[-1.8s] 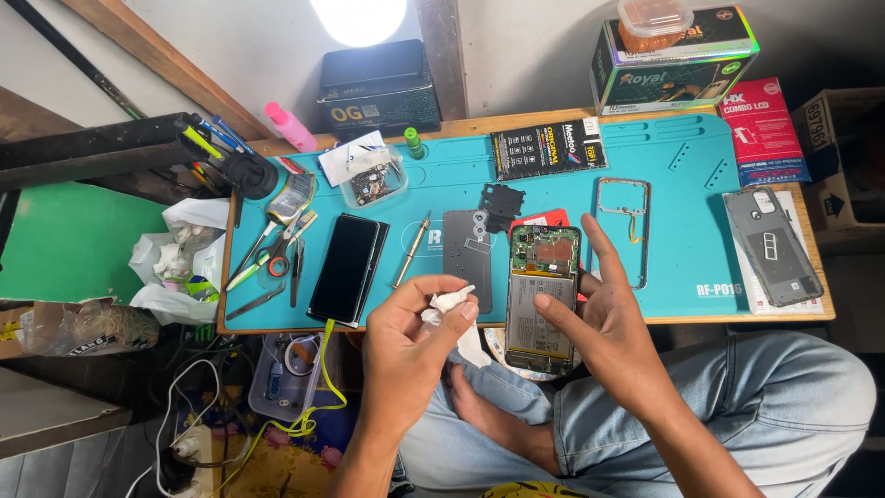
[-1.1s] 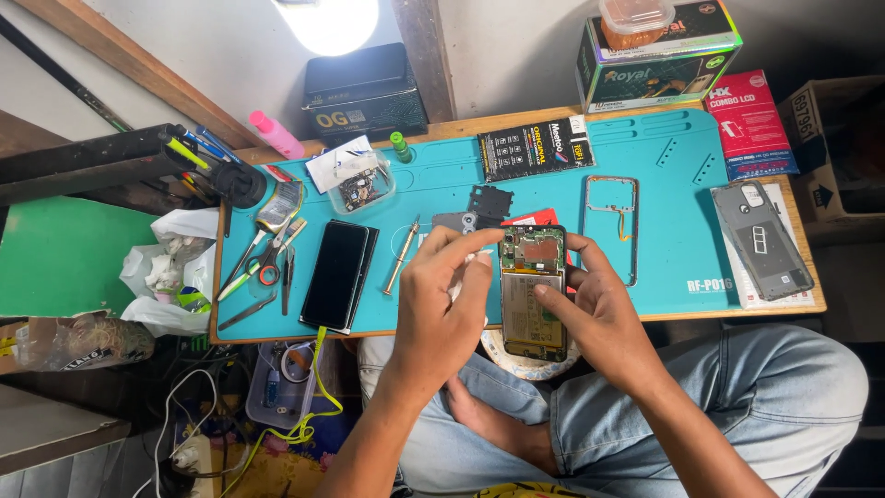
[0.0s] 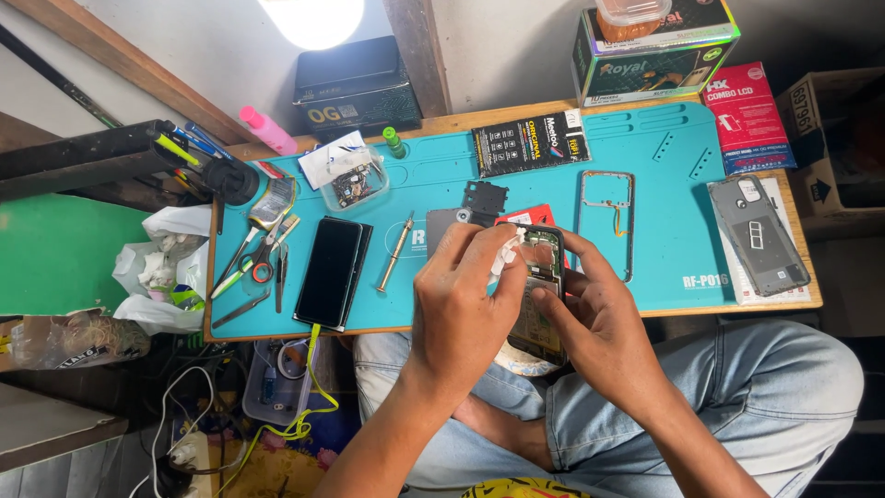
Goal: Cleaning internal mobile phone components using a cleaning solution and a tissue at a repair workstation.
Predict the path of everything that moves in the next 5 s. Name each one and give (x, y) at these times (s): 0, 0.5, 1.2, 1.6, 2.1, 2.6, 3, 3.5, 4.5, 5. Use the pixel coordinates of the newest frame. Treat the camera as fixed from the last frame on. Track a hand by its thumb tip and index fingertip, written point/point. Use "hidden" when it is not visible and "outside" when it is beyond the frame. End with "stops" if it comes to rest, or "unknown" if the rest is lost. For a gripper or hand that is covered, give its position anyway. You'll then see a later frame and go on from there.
opened phone with exposed circuit board: (536, 295) (538, 294) (537, 294) (535, 295) (539, 277) (543, 310) (543, 335) (574, 314) (612, 267) (612, 269)
crumpled white tissue: (505, 253) (505, 247) (509, 243) (507, 245) (500, 256) (440, 275) (388, 311) (353, 261) (295, 220) (295, 220)
left hand: (511, 245)/(519, 229) (511, 241)/(526, 220) (518, 234)/(527, 218) (518, 239)/(522, 223) (511, 242)/(514, 231) (442, 254)/(442, 246) (378, 287)/(385, 277) (344, 246)/(343, 237) (502, 272)/(503, 256) (524, 283)/(526, 280)
right hand: (539, 294)/(538, 230) (539, 295)/(542, 228) (542, 298)/(545, 230) (538, 297)/(541, 226) (543, 297)/(531, 235) (561, 291)/(545, 249) (575, 310)/(552, 289) (607, 292)/(588, 270) (634, 249)/(623, 221) (630, 251)/(621, 226)

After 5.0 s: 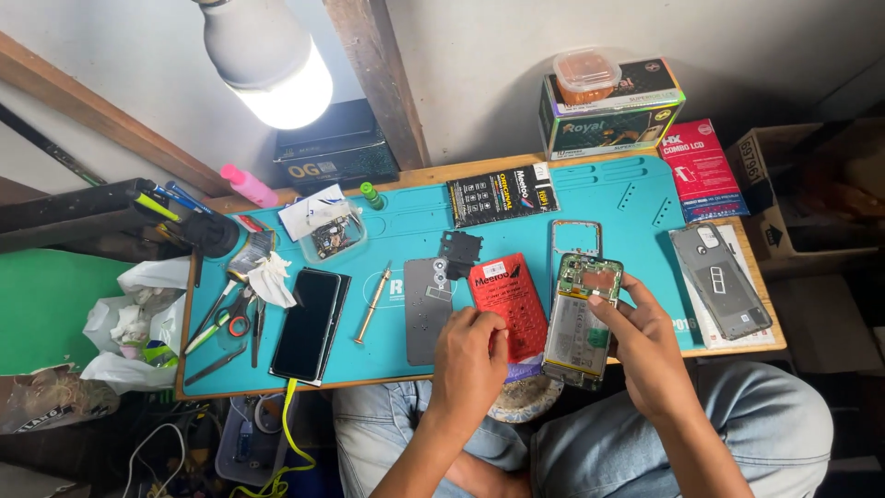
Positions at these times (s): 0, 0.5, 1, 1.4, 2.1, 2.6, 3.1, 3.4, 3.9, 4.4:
opened phone with exposed circuit board: (582, 320) (539, 343) (519, 355) (518, 357) (518, 362) (517, 363) (515, 364) (516, 364) (517, 368) (512, 372)
left hand: (499, 336)/(501, 333) (491, 307)/(491, 293) (492, 296)/(497, 292) (493, 297)/(498, 292) (494, 300)/(502, 294) (493, 307)/(502, 292) (494, 312)/(500, 295) (494, 310)/(504, 296) (489, 316)/(501, 303) (489, 321)/(495, 308)
right hand: (597, 303)/(588, 278) (543, 323)/(534, 294) (511, 333)/(508, 295) (512, 335)/(507, 294) (516, 336)/(508, 295) (515, 338)/(509, 298) (509, 354)/(503, 300) (511, 351)/(504, 299) (518, 350)/(507, 305) (546, 352)/(520, 311)

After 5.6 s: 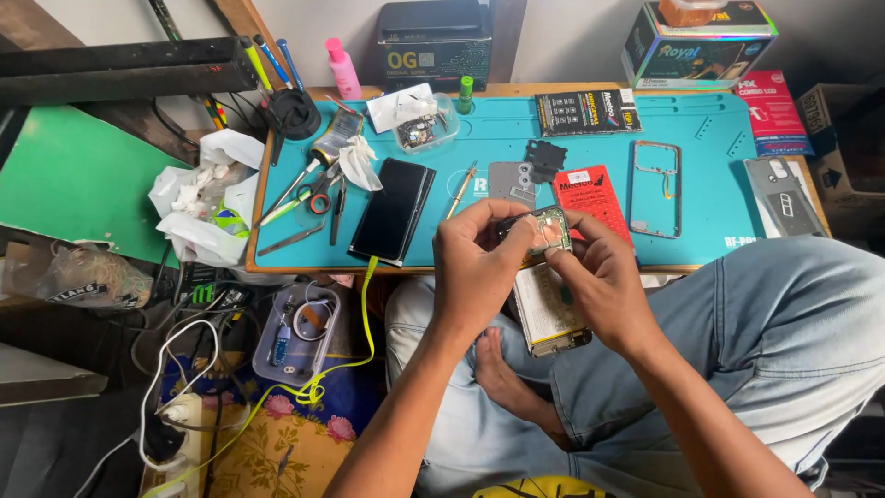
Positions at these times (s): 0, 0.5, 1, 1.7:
opened phone with exposed circuit board: (543, 281) (557, 260) (580, 215) (585, 200)
left hand: (526, 229)/(531, 223) (541, 204)/(548, 192) (559, 189)/(553, 173) (580, 176)/(572, 160)
right hand: (550, 254)/(538, 220) (578, 233)/(556, 202) (597, 191)/(576, 169) (597, 179)/(582, 160)

